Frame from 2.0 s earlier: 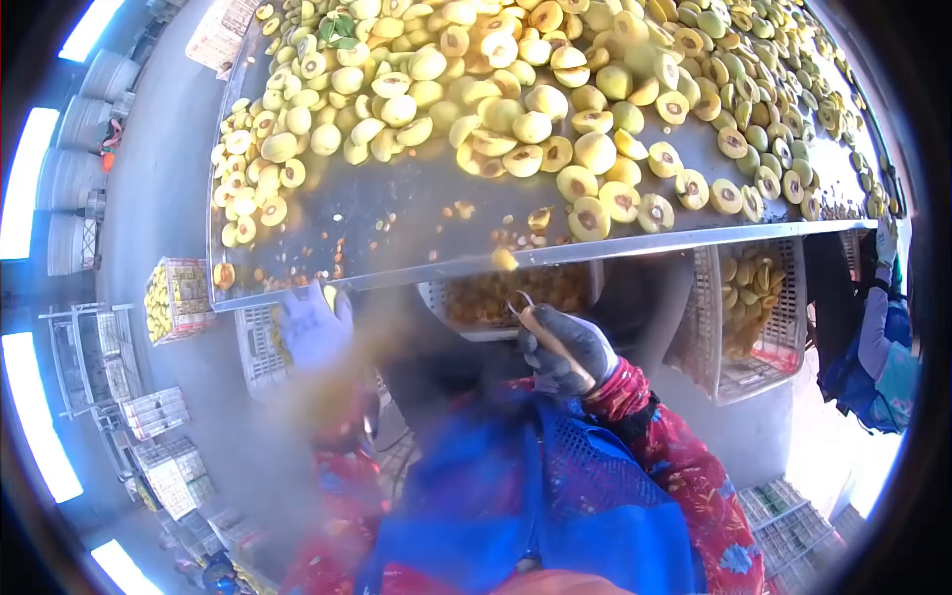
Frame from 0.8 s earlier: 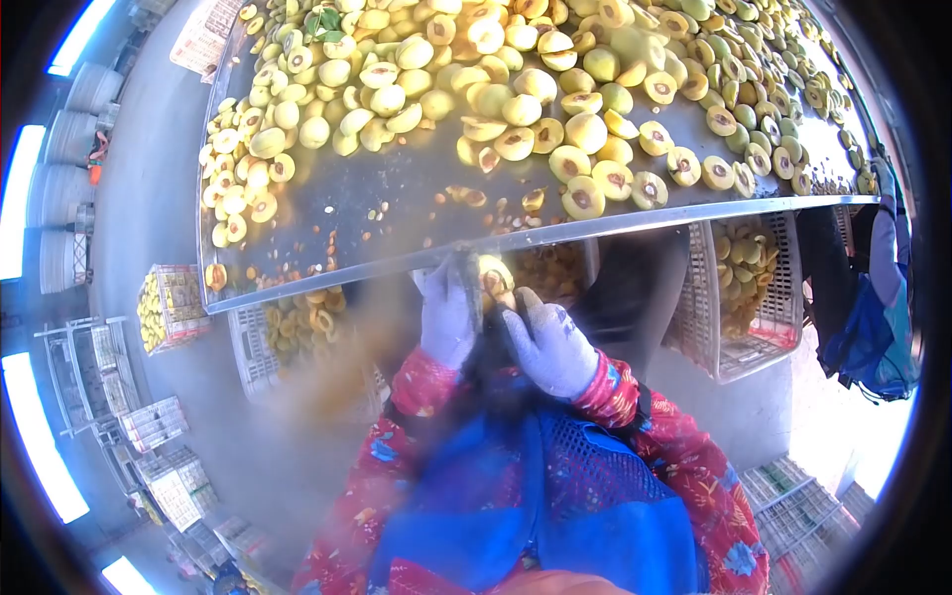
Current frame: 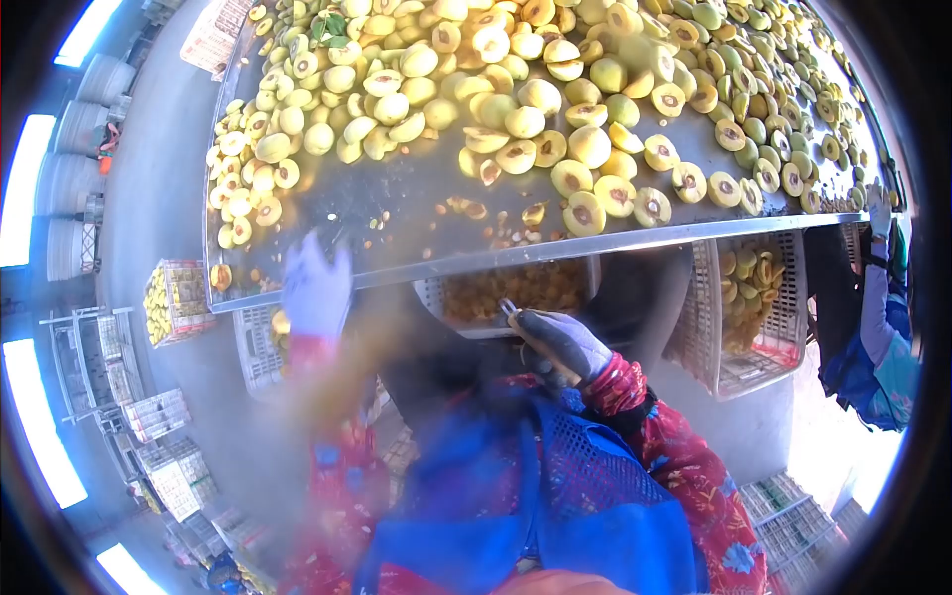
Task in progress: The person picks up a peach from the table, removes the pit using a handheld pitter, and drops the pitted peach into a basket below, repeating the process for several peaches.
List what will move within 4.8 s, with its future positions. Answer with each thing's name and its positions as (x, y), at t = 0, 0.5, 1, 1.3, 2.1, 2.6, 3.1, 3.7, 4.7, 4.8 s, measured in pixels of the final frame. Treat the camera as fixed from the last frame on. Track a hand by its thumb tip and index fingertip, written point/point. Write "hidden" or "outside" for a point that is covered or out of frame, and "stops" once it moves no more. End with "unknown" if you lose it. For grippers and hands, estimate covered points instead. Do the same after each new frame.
wooden-handled pitter: (524, 327) (536, 315) (537, 297) (548, 291) (590, 294) (590, 297) (519, 303) (519, 334) (523, 325) (531, 313)
yellow peach piece: (470, 161) (461, 198) (480, 280) (505, 301) hidden hidden hidden hidden hidden hidden
yellow peach half: (485, 138) (485, 138) (485, 138) (485, 138) (485, 138) (499, 149) (495, 275) (513, 291) (373, 338) hidden
left hand: (347, 246)/(316, 230) (461, 201)/(444, 185) (470, 299)/(469, 261) (493, 328)/(492, 290) (494, 284)/(505, 283) (499, 146)/(474, 135) (475, 256)/(499, 247) (489, 281)/(493, 268) (336, 319)/(353, 316) (305, 337)/(289, 334)
right hand: (526, 316)/(514, 338) (539, 310)/(526, 321) (533, 303)/(525, 307) (529, 300)/(520, 302) (575, 303)/(571, 311) (578, 308)/(574, 298) (516, 322)/(531, 308) (520, 330)/(514, 353) (520, 341)/(532, 330) (526, 325)/(531, 315)

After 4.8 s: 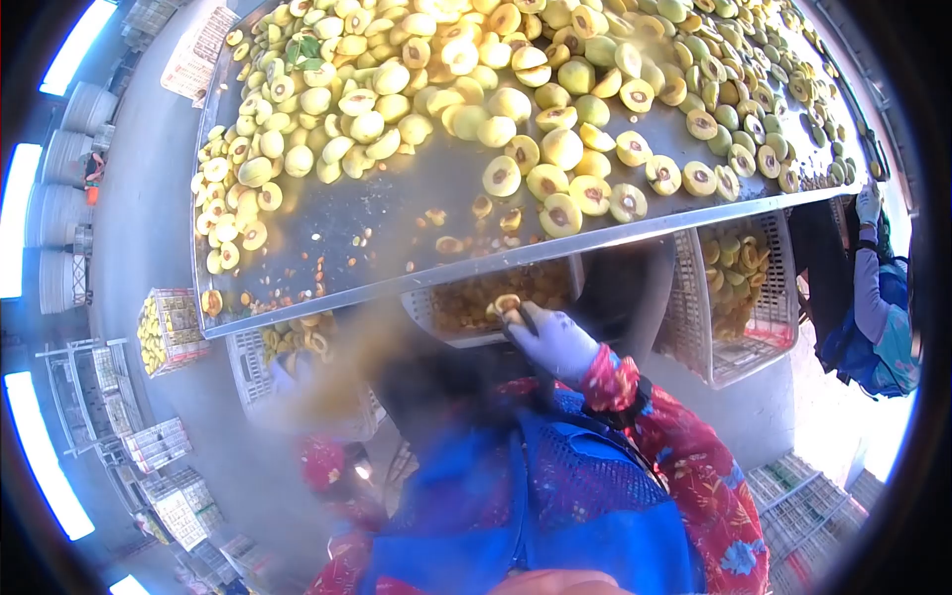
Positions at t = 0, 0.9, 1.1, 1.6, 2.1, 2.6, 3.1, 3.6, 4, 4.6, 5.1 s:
wooden-handled pitter: (515, 317) (530, 308) (509, 312) (498, 332) (511, 328) (503, 335) (515, 344) (513, 333) (523, 333) (475, 314) (483, 327)
yellow peach half: (501, 176) (472, 238) (481, 285) (485, 313) (481, 298) (493, 317) (501, 315) hidden hidden hidden hidden
yellow peach half: (415, 129) (415, 129) (415, 129) (415, 129) (415, 129) (415, 129) (415, 129) (415, 129) (400, 143) (453, 284) (460, 297)
left hand: (296, 356)/(281, 354) (473, 228)/(469, 204) (460, 272)/(466, 249) (464, 281)/(479, 280) (482, 303)/(472, 263) (485, 303)/(490, 282) (493, 297)/(498, 279) (317, 283)/(290, 266) (390, 138)/(368, 143) (413, 266)/(439, 262) (436, 285)/(463, 274)
right hand: (511, 329)/(516, 319) (529, 327)/(533, 311) (507, 331)/(521, 314) (495, 345)/(510, 343) (511, 344)/(515, 333) (500, 349)/(501, 339) (521, 319)/(505, 342) (521, 311)/(496, 323) (531, 318)/(513, 328) (478, 335)/(486, 310) (480, 347)/(492, 335)

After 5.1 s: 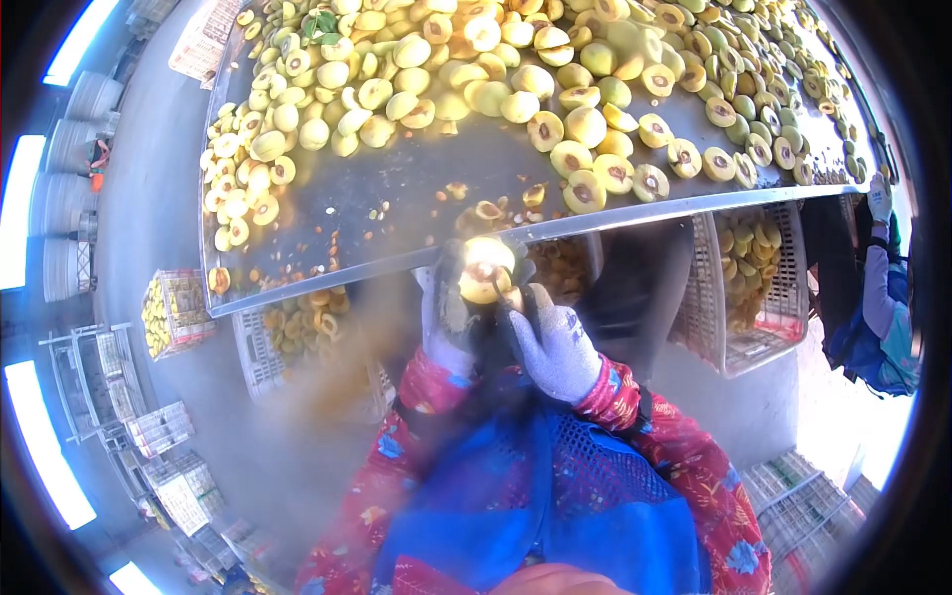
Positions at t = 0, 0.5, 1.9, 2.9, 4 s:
wooden-handled pitter: (512, 297) (512, 309) (544, 306) (507, 317) (530, 300)
yellow peach half: (376, 131) (376, 131) (373, 124) (481, 271) hidden
left hand: (464, 254)/(490, 244) (484, 284)/(491, 265) (402, 135)/(374, 117) (463, 263)/(467, 248) (387, 125)/(395, 90)
right hand: (509, 319)/(520, 307) (505, 329)/(504, 324) (550, 290)/(541, 325) (508, 294)/(488, 323) (539, 281)/(520, 298)

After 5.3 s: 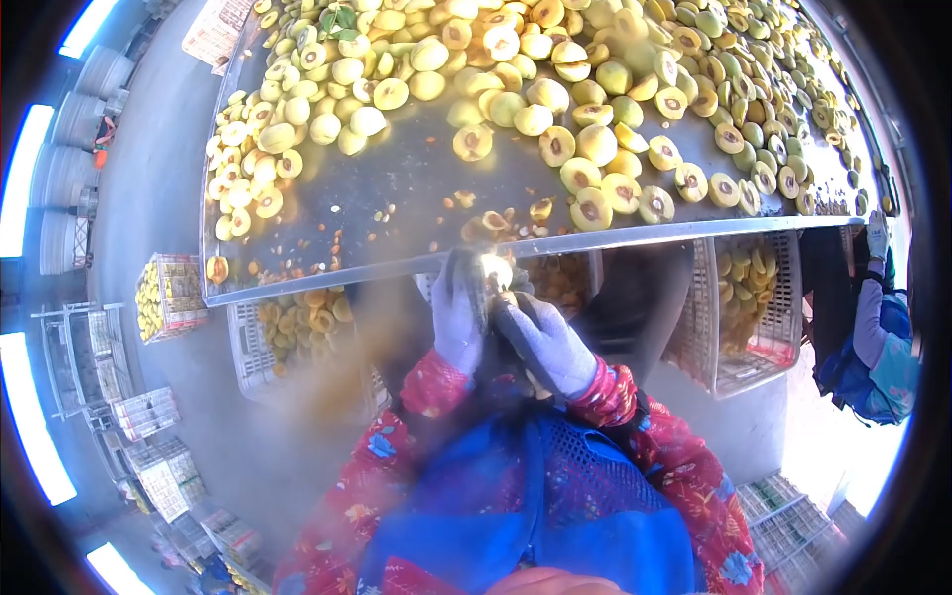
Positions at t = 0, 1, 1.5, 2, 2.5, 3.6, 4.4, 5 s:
wooden-handled pitter: (507, 302) (519, 326) (528, 310) (539, 284) (522, 302) (539, 320) (576, 281) (544, 294)
yellow peach half: (473, 141) (473, 141) (473, 141) (497, 212) (512, 273) (478, 285) hidden hidden
yellow peach half: (556, 146) (556, 146) (556, 146) (556, 146) (556, 146) (556, 146) (502, 150) (517, 274)
left hand: (473, 263)/(485, 254) (489, 279)/(499, 266) (422, 154)/(393, 145) (498, 210)/(501, 187) (485, 255)/(500, 251) (448, 270)/(477, 264) (502, 147)/(496, 140) (511, 274)/(507, 242)
right hand: (500, 318)/(494, 316) (530, 304)/(517, 330) (533, 296)/(519, 315) (542, 292)/(539, 292) (517, 319)/(528, 313) (550, 300)/(532, 320) (577, 286)/(565, 303) (541, 313)/(553, 292)

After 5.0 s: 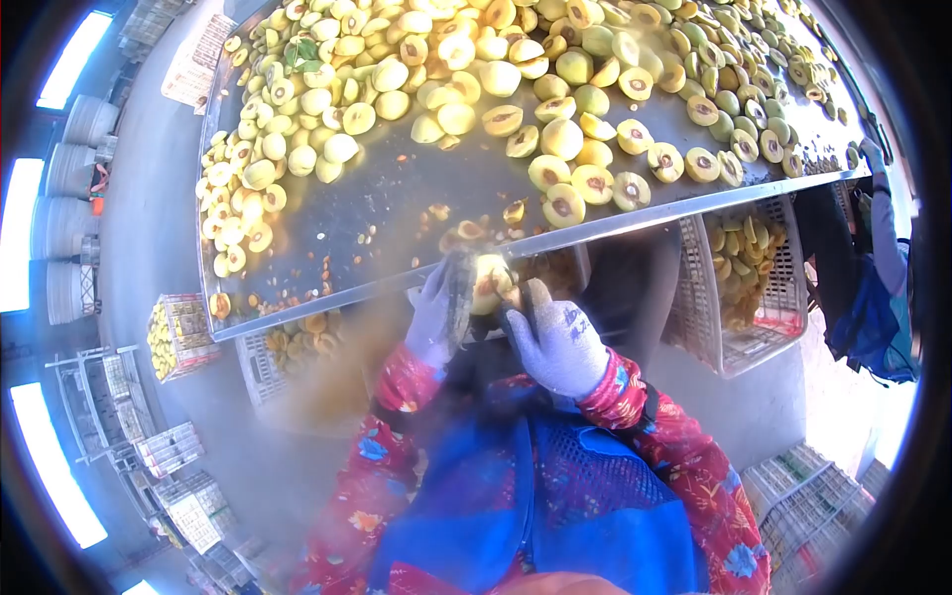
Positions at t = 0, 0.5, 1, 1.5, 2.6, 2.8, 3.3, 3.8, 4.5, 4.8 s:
wooden-handled pitter: (513, 299) (509, 316) (517, 311) (529, 305) (531, 278) (551, 285) (524, 290) (505, 317) stops
yellow peach half: (427, 128) (427, 128) (427, 128) (427, 128) (511, 186) (521, 192) (489, 261) (494, 291) (501, 294) (501, 289)
left hand: (481, 282)/(476, 251) (479, 274)/(486, 267) (489, 273)/(498, 261) (369, 309)/(352, 300) (487, 174)/(466, 157) (527, 197)/(507, 167) (485, 248)/(482, 221) (478, 281)/(470, 251) (476, 277)/(481, 262) (474, 267)/(494, 270)
right hand: (513, 318)/(523, 295) (502, 339)/(505, 326) (512, 325)/(520, 316) (521, 312)/(523, 293) (527, 290)/(526, 287) (547, 296)/(544, 295) (522, 310)/(534, 289) (504, 334)/(523, 316) (504, 334)/(508, 335) (504, 326)/(515, 321)

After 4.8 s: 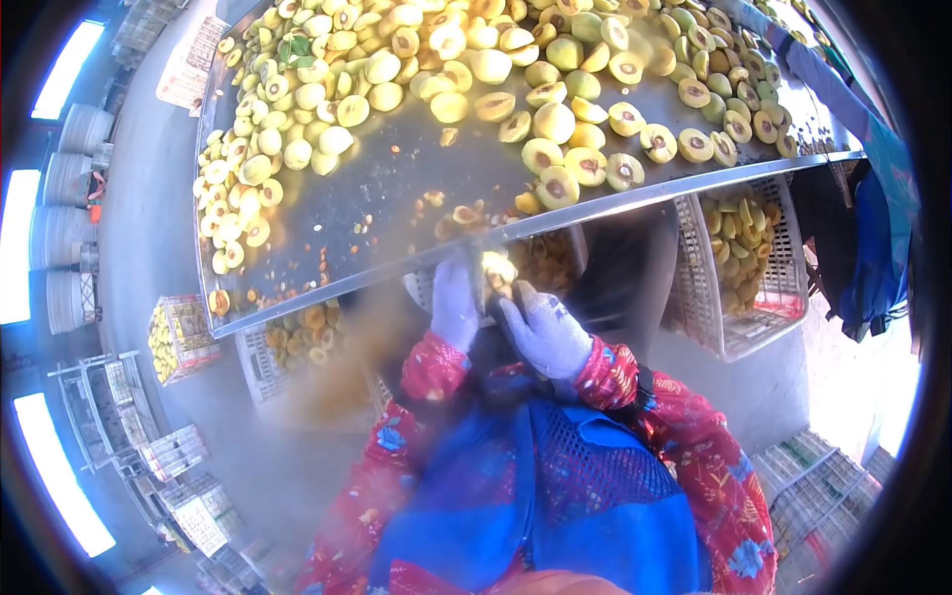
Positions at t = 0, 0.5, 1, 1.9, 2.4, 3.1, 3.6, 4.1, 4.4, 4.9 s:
wooden-handled pitter: (504, 295) (508, 297) (508, 300) (536, 307) (544, 294) (499, 286) (463, 298) (469, 296) (478, 298) (520, 303)
yellow peach half: (497, 269) (477, 273) (495, 266) hidden hidden hidden hidden hidden hidden hidden
yellow peach half: (449, 107) (449, 107) (449, 107) (449, 107) (452, 75) (296, 277) (423, 268) (453, 270) (461, 265) (394, 289)
left hand: (469, 248)/(489, 252) (449, 259)/(470, 235) (481, 270)/(478, 242) (345, 300)/(335, 289) (463, 102)/(439, 67) (300, 285)/(272, 250) (428, 282)/(414, 247) (438, 275)/(430, 251) (431, 267)/(447, 251) (380, 291)/(374, 281)
right hand: (501, 306)/(512, 301) (502, 312)/(517, 306) (500, 322)/(497, 304) (541, 283)/(522, 319) (550, 283)/(535, 316) (497, 290)/(494, 305) (464, 318)/(471, 296) (467, 315)/(480, 304) (467, 298)/(470, 318) (528, 276)/(508, 303)

